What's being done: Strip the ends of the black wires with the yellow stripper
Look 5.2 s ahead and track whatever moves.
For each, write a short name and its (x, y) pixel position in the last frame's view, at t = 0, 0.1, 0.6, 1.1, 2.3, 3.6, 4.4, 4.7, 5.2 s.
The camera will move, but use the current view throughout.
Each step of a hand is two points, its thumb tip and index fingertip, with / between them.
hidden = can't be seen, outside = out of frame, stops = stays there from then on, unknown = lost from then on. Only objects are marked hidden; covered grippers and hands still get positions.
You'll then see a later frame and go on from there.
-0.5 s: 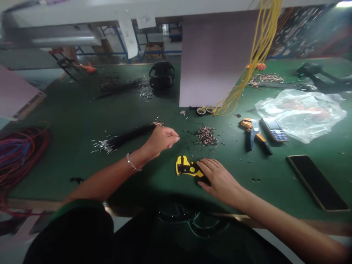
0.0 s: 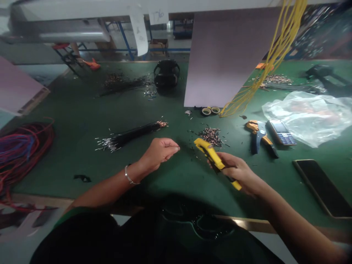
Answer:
yellow and black wire stripper: (215, 158) (223, 156) (214, 166) (211, 166) (211, 169) (207, 169) (207, 164) (205, 163) (205, 162)
short black wire: (180, 148) (182, 149) (191, 154) (192, 157) (191, 159) (188, 158) stops
left hand: (179, 149)/(178, 151) (180, 150)/(179, 152) (190, 154)/(188, 155) (190, 158)/(190, 159) (188, 162)/(191, 162) (186, 158)/(187, 159) stops
right hand: (222, 173)/(208, 157) (229, 175)/(213, 156) (214, 186)/(200, 165) (211, 184)/(198, 167) (207, 186)/(202, 180) (200, 179)/(204, 180) (200, 175)/(203, 173) (201, 174)/(204, 172) (201, 171)/(204, 169)

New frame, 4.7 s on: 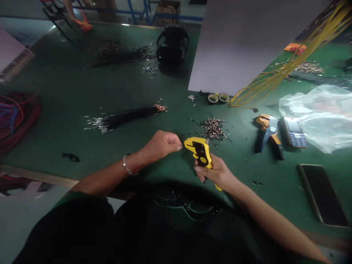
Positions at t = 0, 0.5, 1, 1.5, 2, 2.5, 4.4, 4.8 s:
yellow and black wire stripper: (202, 158) (202, 156) (206, 158) (201, 154) (202, 154) (244, 139) (189, 166) (189, 166)
short black wire: (183, 146) (184, 147) (185, 144) (184, 144) (186, 146) (188, 149) (180, 137) (185, 144)
left hand: (182, 146)/(180, 150) (184, 148)/(182, 151) (182, 145)/(181, 149) (183, 145)/(181, 150) (184, 146)/(182, 152) (184, 151)/(183, 156) (172, 141)/(179, 141) (178, 147)/(186, 147)
right hand: (195, 169)/(199, 166) (195, 166)/(200, 163) (196, 166)/(199, 163) (196, 164)/(199, 161) (196, 164)/(199, 161) (220, 148)/(224, 146) (206, 189)/(200, 193) (191, 150)/(190, 146)

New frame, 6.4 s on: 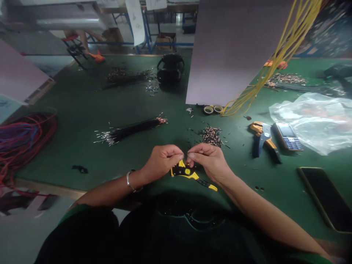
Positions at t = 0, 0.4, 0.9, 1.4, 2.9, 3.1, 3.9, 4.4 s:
yellow and black wire stripper: (189, 172) (189, 172) (189, 172) (189, 172) (189, 172) (189, 172) (191, 170) (214, 150)
short black wire: (186, 153) (185, 154) (187, 157) (189, 158) hidden (207, 146) (178, 144) (179, 143)
left hand: (182, 156)/(181, 161) (181, 157)/(182, 162) (186, 161)/(184, 165) (187, 163)/(187, 169) unknown
right hand: (188, 156)/(189, 155) (189, 155)/(190, 155) (194, 155)/(192, 159) (197, 157)/(196, 162) unknown

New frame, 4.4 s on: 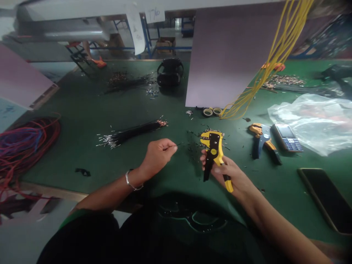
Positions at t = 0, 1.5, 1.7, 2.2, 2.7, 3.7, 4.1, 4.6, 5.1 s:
yellow and black wire stripper: (214, 153) (203, 155) (204, 156) (205, 155) (205, 157) (206, 160) (206, 160) (208, 161) (213, 158)
short black wire: (180, 145) (185, 145) (186, 144) (186, 144) (186, 145) (187, 148) (187, 148) (188, 149) (184, 147)
left hand: (176, 148)/(177, 152) (182, 146)/(183, 152) (182, 146)/(184, 150) (183, 145)/(183, 150) (183, 147)/(185, 150) (184, 149)/(185, 152) (183, 151)/(184, 153) (184, 150)/(185, 153) (182, 148)/(183, 152)
right hand: (214, 168)/(205, 153) (203, 176)/(195, 158) (204, 177)/(195, 158) (206, 177)/(195, 158) (208, 178)/(194, 161) (208, 182)/(195, 168) (206, 182)/(197, 171) (202, 179)/(203, 176) (208, 178)/(205, 170)

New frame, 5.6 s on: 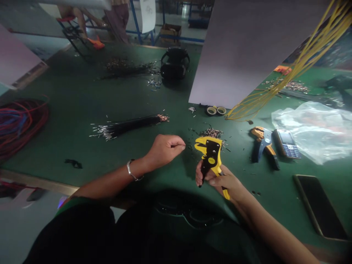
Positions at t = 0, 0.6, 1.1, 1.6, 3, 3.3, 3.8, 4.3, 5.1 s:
yellow and black wire stripper: (212, 160) (208, 162) (209, 164) (211, 165) (214, 158) (210, 159) (210, 159) (205, 156) (196, 167)
short black wire: (187, 144) (189, 145) (191, 147) (190, 148) (186, 141) (187, 144) (186, 145) (191, 154) hidden
left hand: (183, 146)/(184, 150) (185, 146)/(182, 155) (187, 148)/(188, 153) (188, 148)/(188, 152) (182, 142)/(183, 147) (183, 146)/(183, 149) (183, 146)/(182, 149) (188, 154)/(188, 157) (195, 162)/(187, 166)
right hand: (211, 185)/(200, 169) (210, 188)/(197, 171) (209, 188)/(197, 174) (208, 187)/(201, 178) (207, 178)/(204, 171) (205, 181)/(199, 167) (209, 178)/(200, 165) (202, 174)/(195, 159) (201, 174)/(197, 158)

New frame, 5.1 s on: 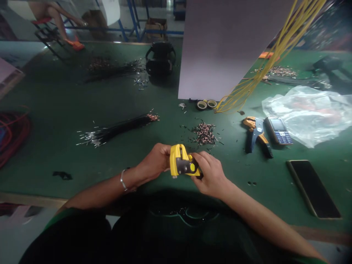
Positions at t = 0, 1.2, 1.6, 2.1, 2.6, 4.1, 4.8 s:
yellow and black wire stripper: (189, 166) (186, 171) (187, 171) (192, 157) (194, 157) (199, 151) (199, 155)
short black wire: hidden hidden hidden (188, 158) (187, 159) (180, 160) (181, 154)
left hand: (185, 161)/(178, 166) (184, 162)/(181, 166) (189, 162)/(179, 169) (187, 159)/(186, 160) (188, 159)/(188, 162) (181, 160)/(178, 162) (178, 154)/(180, 158)
right hand: (195, 172)/(188, 156) (196, 174)/(191, 166) (196, 174)/(191, 167) (191, 172)/(190, 169) (190, 173)/(190, 169) (196, 169)/(194, 162) (197, 176)/(188, 160)

